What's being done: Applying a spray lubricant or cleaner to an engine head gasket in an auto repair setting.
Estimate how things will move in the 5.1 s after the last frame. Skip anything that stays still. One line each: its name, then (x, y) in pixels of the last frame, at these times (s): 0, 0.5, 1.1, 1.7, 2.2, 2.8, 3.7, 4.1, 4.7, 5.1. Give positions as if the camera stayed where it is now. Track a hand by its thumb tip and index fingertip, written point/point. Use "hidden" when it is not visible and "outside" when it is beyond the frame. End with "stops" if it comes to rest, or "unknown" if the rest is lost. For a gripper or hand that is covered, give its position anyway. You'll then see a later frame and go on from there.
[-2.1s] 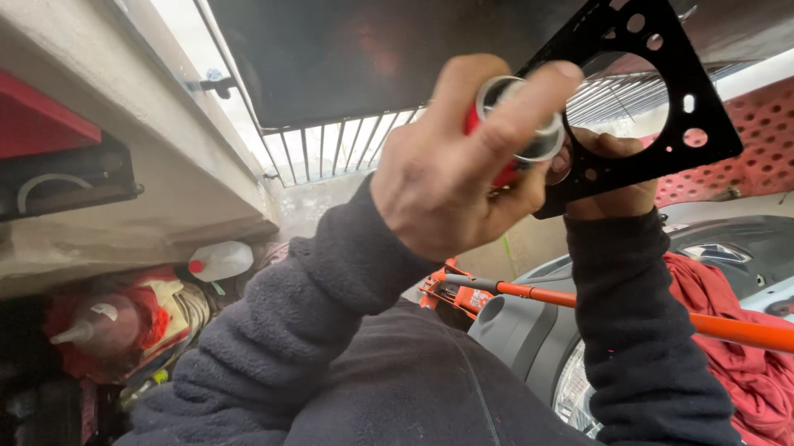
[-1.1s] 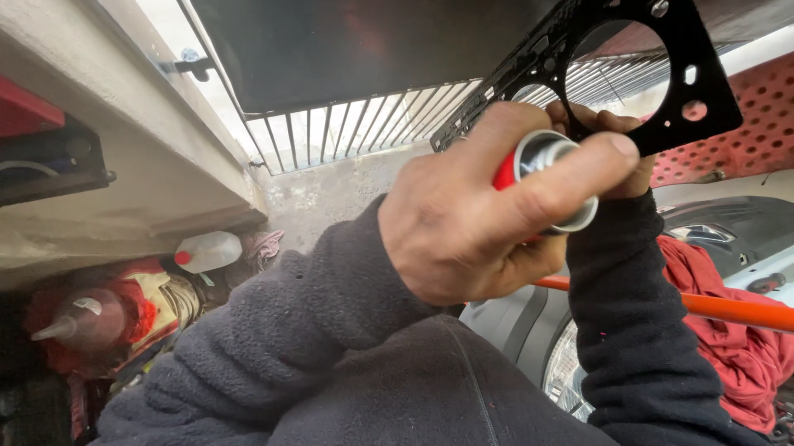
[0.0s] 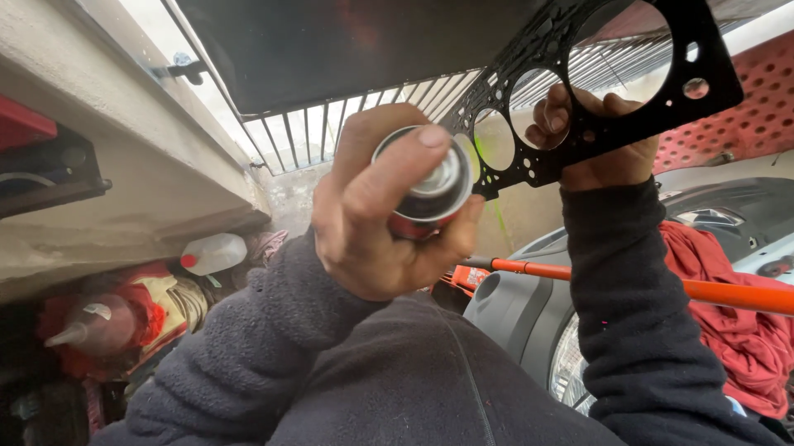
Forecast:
red aerosol spray can: (421, 192) (372, 212) (515, 152) outside outside outside outside outside outside outside
black engine head gasket: (573, 93) (594, 76) outside outside outside outside (789, 21) outside outside outside
left hand: (480, 207)/(421, 156) (408, 219)/(375, 157) (520, 154)/(593, 41) outside outside outside unknown
right hand: (625, 98)/(562, 106) (637, 94)/(594, 60) (630, 45)/outside (667, 5)/outside outside (682, 46)/(792, 31) (626, 37)/(766, 17) (630, 34)/(786, 11) (679, 1)/outside (637, 22)/outside

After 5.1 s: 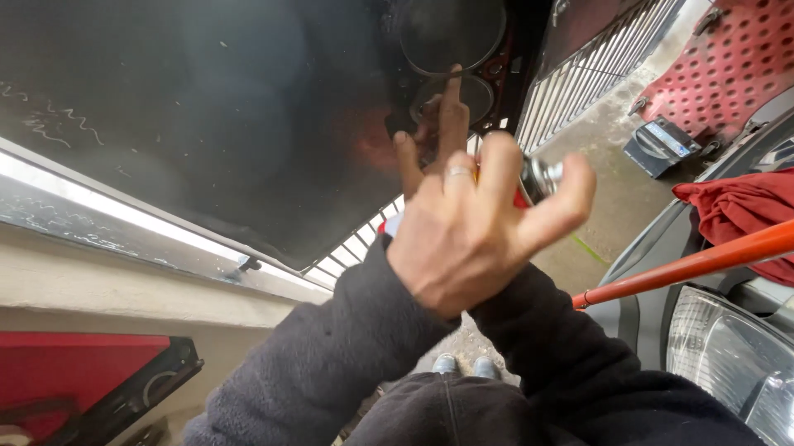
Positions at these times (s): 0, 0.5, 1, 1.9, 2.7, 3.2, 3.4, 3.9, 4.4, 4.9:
red aerosol spray can: (521, 188) (344, 167) (426, 112) (538, 138) (496, 174) (447, 223) (473, 189) (473, 176) (444, 221) (435, 254)
black engine head gasket: (462, 72) (466, 75) (492, 75) (443, 62) (451, 70) (463, 74) (485, 76) (500, 106) (477, 127) (502, 201)
left hand: (521, 178)/(576, 153) (378, 164)/(355, 116) (423, 127)/(465, 83) (568, 129)/(641, 103) (518, 155)/(564, 124) (462, 174)/(418, 106) (483, 147)/(441, 52) (451, 120)/(416, 55) (428, 178)/(404, 106) (447, 230)/(455, 158)
right hand: (400, 140)/(467, 84) (403, 141)/(466, 73) (394, 137)/(464, 70) (450, 165)/(504, 122) (405, 137)/(475, 67) (400, 140)/(468, 71) (484, 170)/(467, 139) (488, 172)/(477, 155) (643, 170)/(585, 164) (588, 94)/(502, 177)

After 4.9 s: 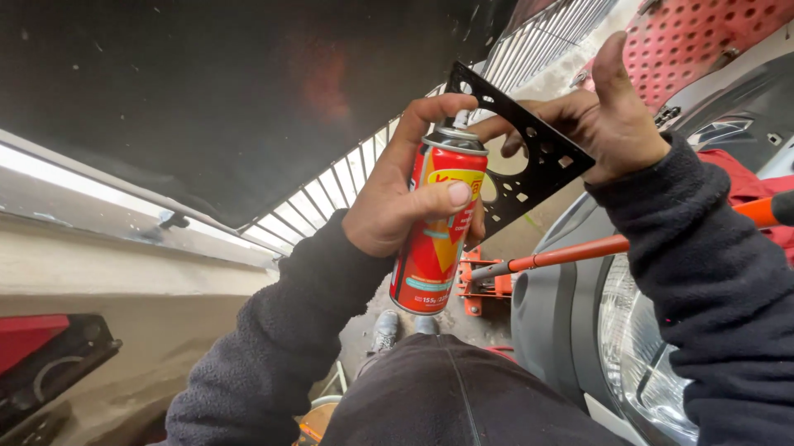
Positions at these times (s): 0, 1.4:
black engine head gasket: (511, 161) (544, 150)
left hand: (462, 193)/(468, 103) (461, 233)/(448, 189)
right hand: (628, 41)/(495, 133) (634, 97)/(625, 122)

